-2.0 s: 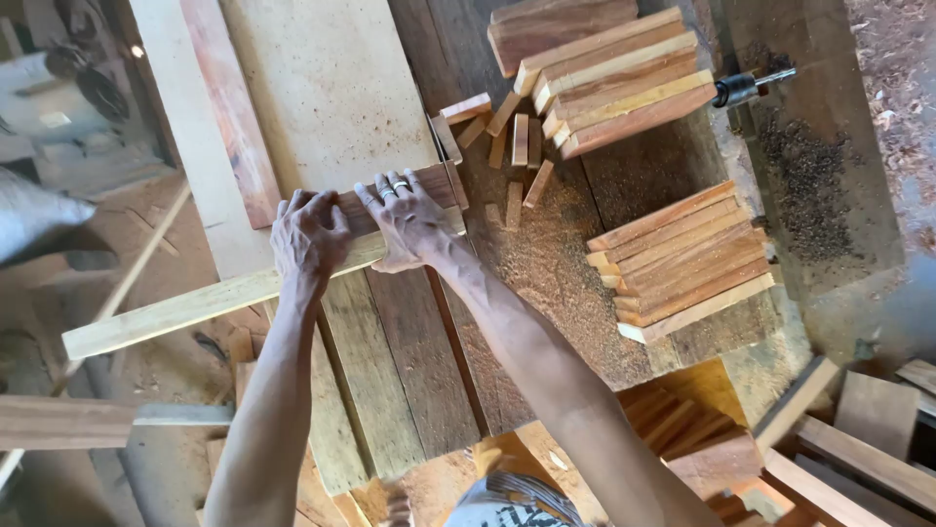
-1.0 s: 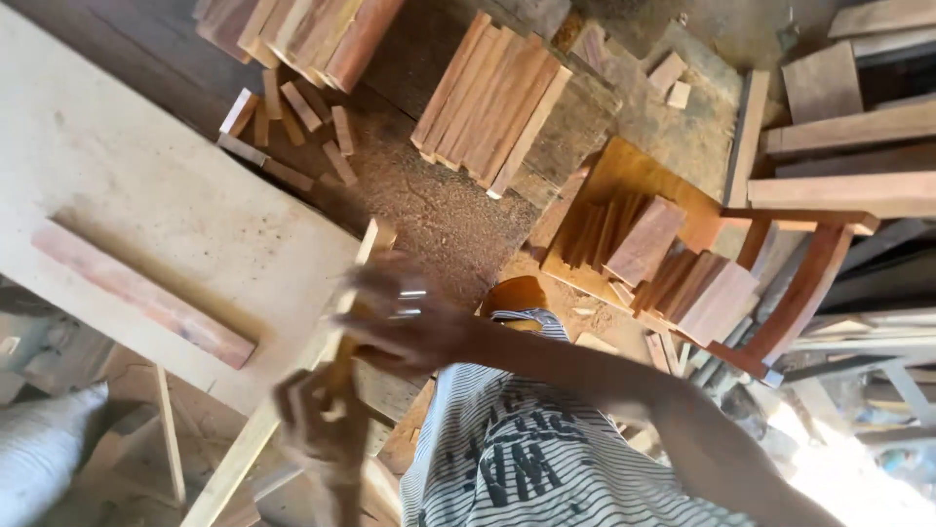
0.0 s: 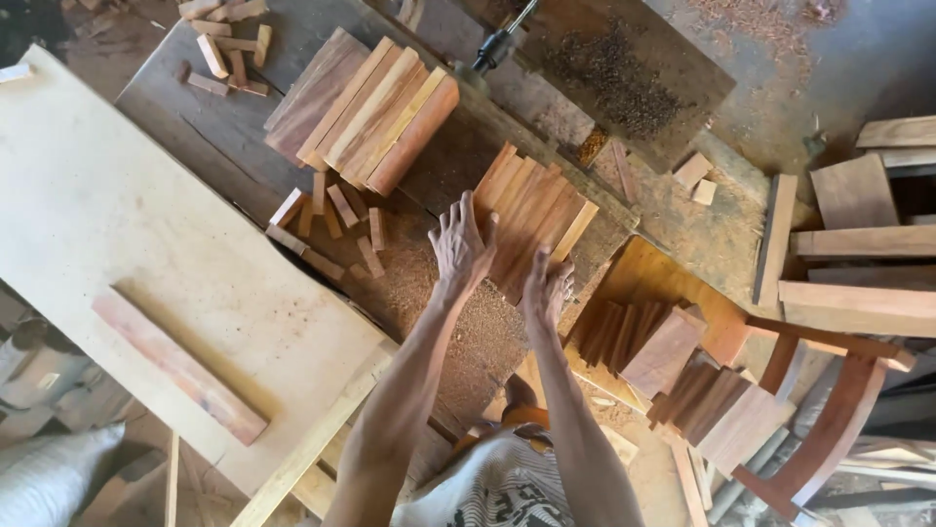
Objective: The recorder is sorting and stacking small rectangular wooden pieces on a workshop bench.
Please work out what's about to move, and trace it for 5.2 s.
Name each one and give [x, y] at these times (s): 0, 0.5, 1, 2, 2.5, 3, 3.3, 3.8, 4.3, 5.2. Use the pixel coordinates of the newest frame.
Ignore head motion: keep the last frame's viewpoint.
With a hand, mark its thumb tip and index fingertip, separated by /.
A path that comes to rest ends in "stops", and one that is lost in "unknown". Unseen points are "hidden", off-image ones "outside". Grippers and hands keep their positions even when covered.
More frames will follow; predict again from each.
plywood sled with wooden fence: [161, 285] [161, 285] [161, 285] [161, 285] [161, 285] [161, 285] [161, 285] [270, 300] [268, 296] [269, 292]
reddish-brown wooden board: [415, 136] [415, 136] [415, 136] [415, 136] [450, 144] [323, 343] [365, 334] [349, 337] [355, 335] [366, 331]
greyish-brown wooden board: [313, 91] [313, 91] [338, 76] [356, 103] stops
left hand: [495, 214]/[466, 191] [380, 118]/[360, 104] [355, 81]/[319, 52] [399, 85]/[363, 54] [435, 179]/[433, 126] [290, 379]/[284, 362] [342, 366]/[336, 346] [329, 381]/[296, 371] [328, 380]/[301, 373] [393, 400]/[327, 364]
right hand: [546, 250]/[556, 264] [593, 255]/[594, 246] [589, 233]/[590, 231] [596, 233]/[598, 231] [594, 232]/[597, 229] [592, 337]/[589, 344] [417, 394]/[422, 383] [372, 395]/[316, 352] [371, 392]/[317, 348] [381, 398]/[328, 352]

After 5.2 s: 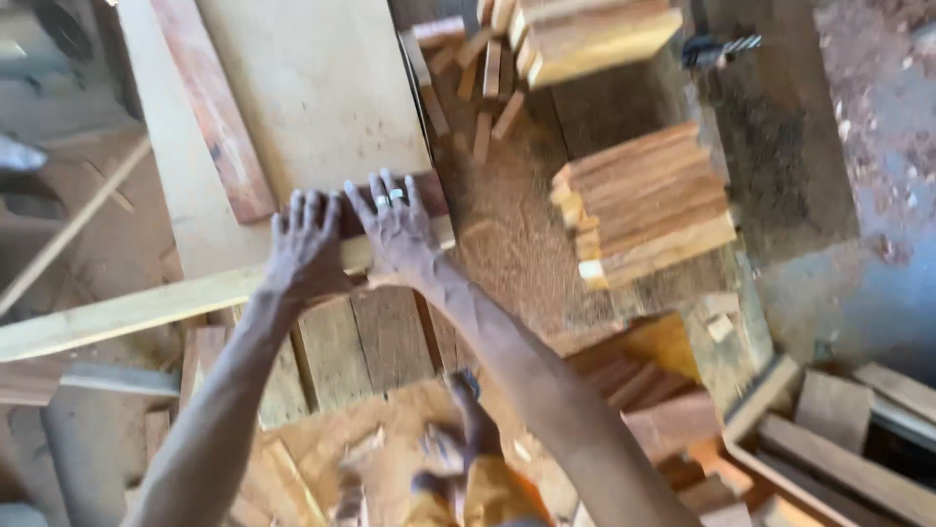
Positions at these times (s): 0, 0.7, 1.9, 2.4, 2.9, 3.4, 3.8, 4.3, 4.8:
plywood sled with wooden fence: [285, 88] [309, 123] [271, 85] [260, 45] [277, 10] outside outside outside outside
reddish-brown wooden board: [373, 205] [375, 197] [362, 180] [361, 168] [369, 151] [376, 163] [375, 158] [377, 162] [378, 154]
left hand: [372, 289]/[332, 189] [363, 265]/[345, 184] [348, 253]/[332, 170] [342, 243]/[328, 157] [357, 221]/[343, 141] [361, 231]/[344, 141] [364, 226]/[346, 139] [363, 230]/[343, 146] [362, 223]/[349, 138]
right hand: [364, 275]/[351, 173] [360, 271]/[357, 172] [358, 254]/[344, 155] [358, 241]/[342, 141] [364, 219]/[351, 127] [373, 233]/[353, 132] [370, 234]/[356, 126] [370, 241]/[357, 131] [367, 234]/[361, 127]

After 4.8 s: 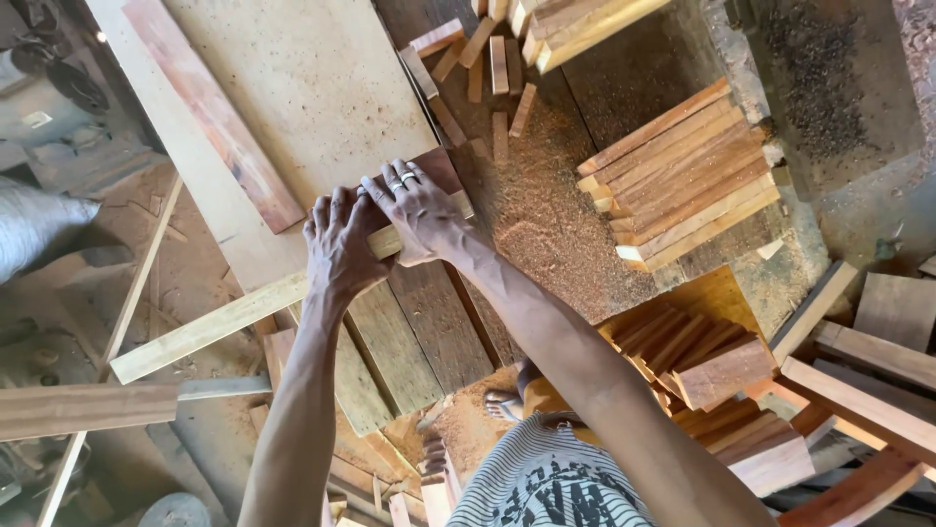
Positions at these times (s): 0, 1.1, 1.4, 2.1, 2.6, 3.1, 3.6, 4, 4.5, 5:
plywood sled with wooden fence: [278, 88] [286, 86] [317, 141] [317, 141] [317, 141] [329, 212] [325, 213] [334, 213] stops
reddish-brown wooden board: [392, 192] [409, 226] [338, 227] [403, 263] [403, 258] [404, 264] [412, 261] [417, 253] stops
long pinkish wooden strip: [214, 114] [214, 114] [214, 114] [242, 155] [298, 336] stops
left hand: [391, 261]/[364, 189] [392, 259]/[372, 204] [323, 251]/[319, 273] [326, 232]/[276, 209] [374, 280]/[354, 257] [382, 286]/[353, 259] [376, 287]/[361, 258] [366, 284]/[366, 255] stops
right hand: [397, 268]/[372, 174] [430, 270]/[396, 200] [421, 300]/[424, 247] [469, 239]/[451, 228] [411, 290]/[412, 242] [408, 343]/[385, 254] [419, 327]/[385, 246] [420, 322]/[385, 243] [419, 319]/[387, 240] [416, 318]/[386, 234]

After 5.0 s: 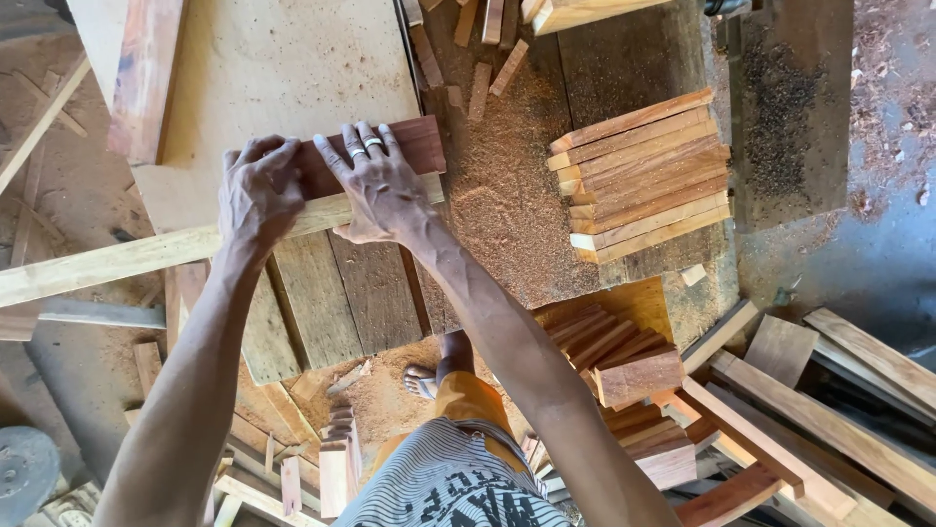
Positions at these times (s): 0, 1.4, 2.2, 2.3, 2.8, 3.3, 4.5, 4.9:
plywood sled with wooden fence: [263, 66] [246, 24] [252, 14] outside outside outside stops
reddish-brown wooden board: [358, 158] [359, 142] [360, 138] [351, 109] [387, 145] [518, 291] [698, 215] [698, 215]
yellowish wooden board: [600, 12] [600, 12] [600, 12] [600, 12] [600, 12] [600, 12] [675, 23] [749, 181]
left hand: [292, 175]/[297, 143] [277, 166]/[292, 131] [284, 152]/[298, 121] [286, 155]/[300, 127] [345, 167]/[331, 113] [584, 351]/[613, 331] [643, 48]/[647, 12] [728, 222]/[710, 212]
right hand: [342, 236]/[324, 132] [337, 224]/[323, 120] [345, 213]/[327, 110] [340, 202]/[326, 106] [370, 250]/[373, 146] [598, 340]/[617, 273] [731, 309]/[696, 291] [770, 297]/[735, 270]

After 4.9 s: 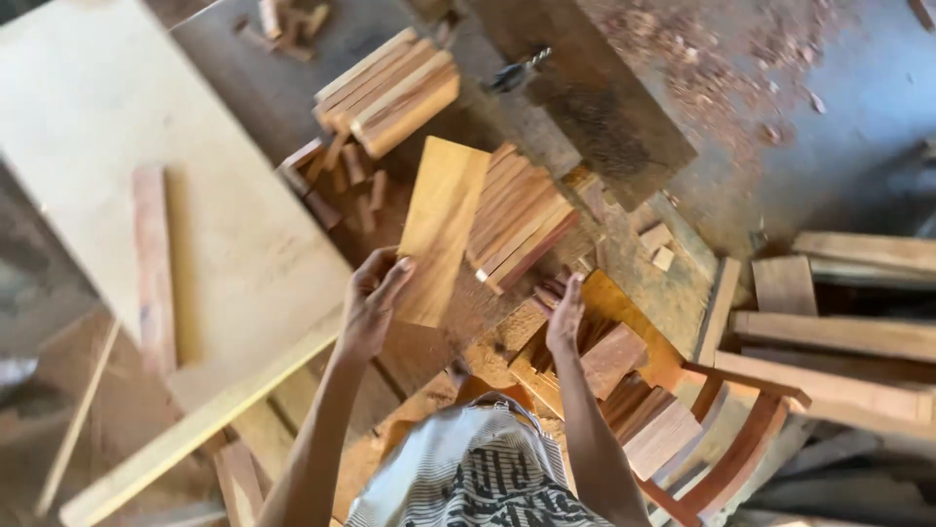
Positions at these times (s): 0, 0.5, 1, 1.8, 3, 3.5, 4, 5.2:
plywood sled with wooden fence: [161, 220] [161, 220] [161, 220] [146, 218] [193, 250] [192, 245] [174, 235] [130, 180]
yellowish wooden board: [440, 231] [301, 289] [224, 289] [216, 281] [244, 266] [245, 265] [234, 261] [228, 253]
left hand: [408, 262]/[415, 258] [317, 321]/[311, 291] [197, 271]/[201, 296] [203, 310]/[189, 290] [251, 323]/[214, 272] [251, 323]/[216, 274] [245, 316]/[209, 269] [237, 303]/[197, 257]
right hand: [581, 277]/[570, 266] [572, 305]/[560, 294] [391, 345]/[388, 338] [251, 342]/[213, 270] [273, 310]/[238, 252] [266, 312]/[237, 247] [261, 311]/[230, 247] [242, 305]/[216, 236]

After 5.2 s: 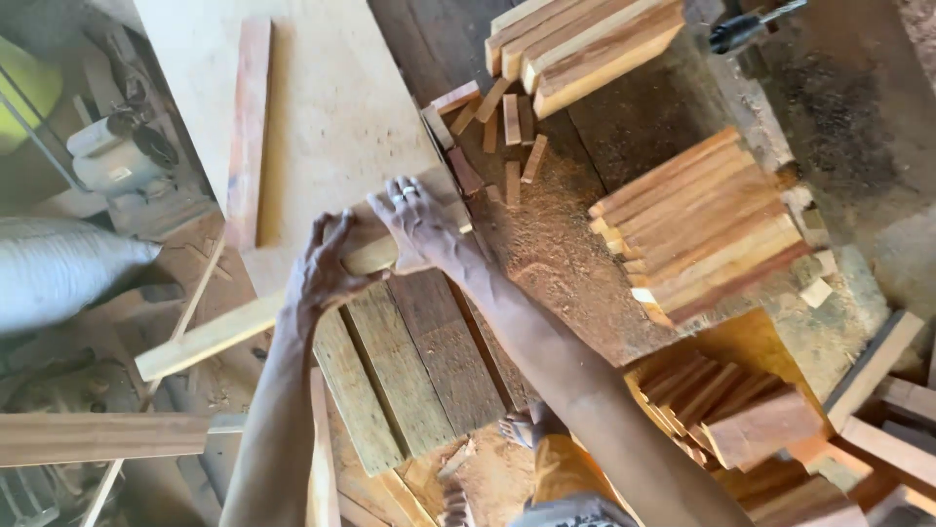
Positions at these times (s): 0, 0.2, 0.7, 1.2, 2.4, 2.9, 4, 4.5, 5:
plywood sled with wooden fence: [307, 102] [291, 100] [336, 149] [336, 149] [317, 162] [312, 162] stops
yellowish wooden board: [395, 212] [404, 244] [341, 231] [378, 250] [402, 245] [407, 238] [408, 231] [403, 233] [398, 236]
left hand: [388, 271]/[355, 208] [391, 289]/[363, 240] [363, 249]/[361, 274] [373, 273]/[349, 222] [393, 317]/[371, 244] [386, 308]/[370, 242] [388, 301]/[372, 240] stops
right hand: [390, 273]/[378, 187] [421, 304]/[399, 223] [418, 304]/[428, 257] [386, 278]/[399, 223] [401, 314]/[372, 227] [400, 307]/[377, 219] [392, 310]/[379, 215] stops

